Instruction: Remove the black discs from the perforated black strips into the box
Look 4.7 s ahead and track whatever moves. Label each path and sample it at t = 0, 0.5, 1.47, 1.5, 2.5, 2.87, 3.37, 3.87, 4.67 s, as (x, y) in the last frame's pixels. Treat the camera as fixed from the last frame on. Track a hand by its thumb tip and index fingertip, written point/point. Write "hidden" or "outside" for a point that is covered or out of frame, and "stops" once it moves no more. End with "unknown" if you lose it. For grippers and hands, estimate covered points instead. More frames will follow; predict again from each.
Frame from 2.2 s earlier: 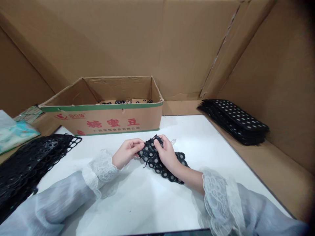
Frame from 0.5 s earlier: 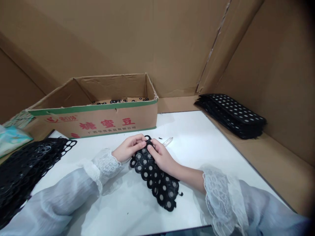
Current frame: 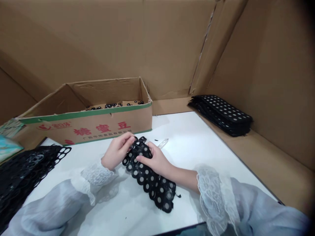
perforated black strip: (149, 174) (151, 168) (152, 170) (152, 170) (152, 171) (151, 172) (151, 175) (150, 177) (148, 168)
left hand: (138, 140)/(139, 144) (61, 96)/(64, 95) (141, 141)/(141, 145) (140, 140)/(140, 144) (133, 144)/(134, 145) (90, 92)/(89, 91) (148, 163)/(147, 150) (144, 155)/(145, 152) unknown
right hand: (137, 158)/(142, 151) (146, 146)/(147, 154) (146, 148)/(140, 148) (146, 148)/(140, 149) (145, 150)/(142, 152) (143, 152)/(145, 149) (144, 154)/(144, 153) (145, 151)/(149, 157) (153, 143)/(152, 147)

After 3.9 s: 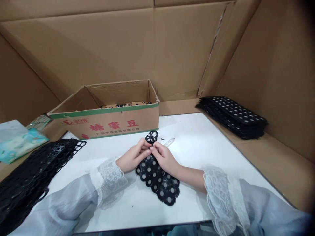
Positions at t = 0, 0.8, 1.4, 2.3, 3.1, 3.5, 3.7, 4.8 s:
perforated black strip: (156, 171) (154, 163) (158, 165) (156, 166) (158, 165) (152, 166) (153, 167) (149, 169)
right hand: (151, 147)/(155, 153) (159, 140)/(158, 144) (150, 150)/(151, 148) (152, 148)/(152, 151) (153, 145)/(152, 151) (147, 158)/(146, 152) (149, 160)/(148, 155) (150, 153)/(152, 159)

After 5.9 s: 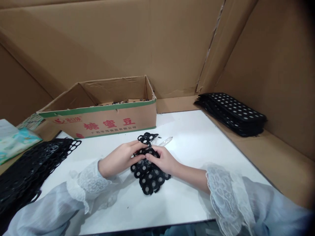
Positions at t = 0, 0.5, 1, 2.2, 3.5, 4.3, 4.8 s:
left hand: (144, 155)/(148, 148) (145, 152)/(147, 151) (89, 91)/(89, 92) (136, 142)/(140, 142) (98, 93)/(97, 93) (141, 156)/(146, 148) (100, 117)/(103, 117)
right hand: (146, 154)/(144, 155) (146, 156)/(143, 156) (147, 155)/(147, 156) (146, 155)/(147, 160) (149, 154)/(152, 160) (145, 158)/(146, 154) (147, 159)/(148, 159)

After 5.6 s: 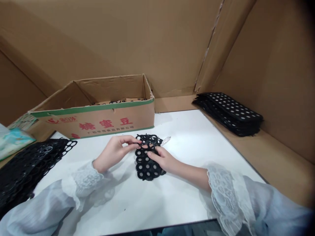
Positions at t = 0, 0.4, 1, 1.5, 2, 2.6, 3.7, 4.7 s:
left hand: (140, 145)/(142, 144) (94, 91)/(93, 88) (143, 157)/(150, 148) (99, 109)/(106, 108) (139, 153)/(142, 143) (138, 149)/(143, 144) (89, 98)/(93, 94) (146, 152)/(148, 145)
right hand: (148, 151)/(142, 150) (148, 152)/(147, 150) (148, 153)/(147, 155) (147, 151)/(144, 155) (149, 149)/(143, 148) (149, 149)/(144, 147) (147, 152)/(146, 151) (148, 152)/(146, 150)

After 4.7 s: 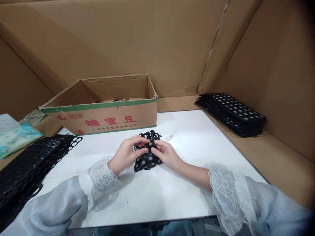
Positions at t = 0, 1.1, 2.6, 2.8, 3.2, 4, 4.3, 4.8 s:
left hand: (149, 149)/(151, 143) (145, 130)/(145, 131) (105, 95)/(105, 95) (115, 111)/(118, 107) (146, 152)/(148, 147) (97, 95)/(100, 91) (115, 105)/(116, 102) (149, 152)/(150, 146)
right hand: (151, 149)/(148, 147) (152, 144)/(150, 147) (148, 157)/(149, 150) (149, 157)/(151, 151) (150, 154)/(147, 151) (150, 153)/(149, 152) (153, 147)/(152, 146) (152, 152)/(153, 144)

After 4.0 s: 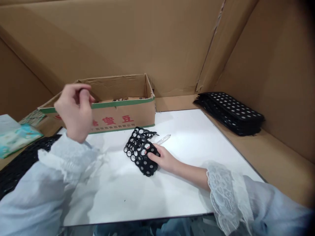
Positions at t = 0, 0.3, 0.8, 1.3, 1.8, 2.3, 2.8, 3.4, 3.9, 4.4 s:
perforated black strip: (142, 150) (144, 148) (148, 147) (146, 148) (148, 146) (149, 147) (148, 148) (146, 146) (145, 148) (145, 149)
left hand: (93, 95)/(96, 91) (111, 105)/(113, 102) (146, 151)/(147, 146) (100, 107)/(102, 100) (141, 152)/(141, 144) (143, 153)/(144, 149) (143, 155)/(148, 151) (94, 90)/(92, 88) (149, 154)/(153, 146) (146, 148)/(149, 147)
right hand: (147, 153)/(146, 151) (150, 147)/(149, 145) (148, 151)/(150, 143) (148, 151)/(151, 143) (151, 146)/(153, 141) (150, 148)/(153, 144) (148, 153)/(152, 146) (148, 151)/(150, 148) (148, 152)/(146, 151) (147, 154)/(144, 157)

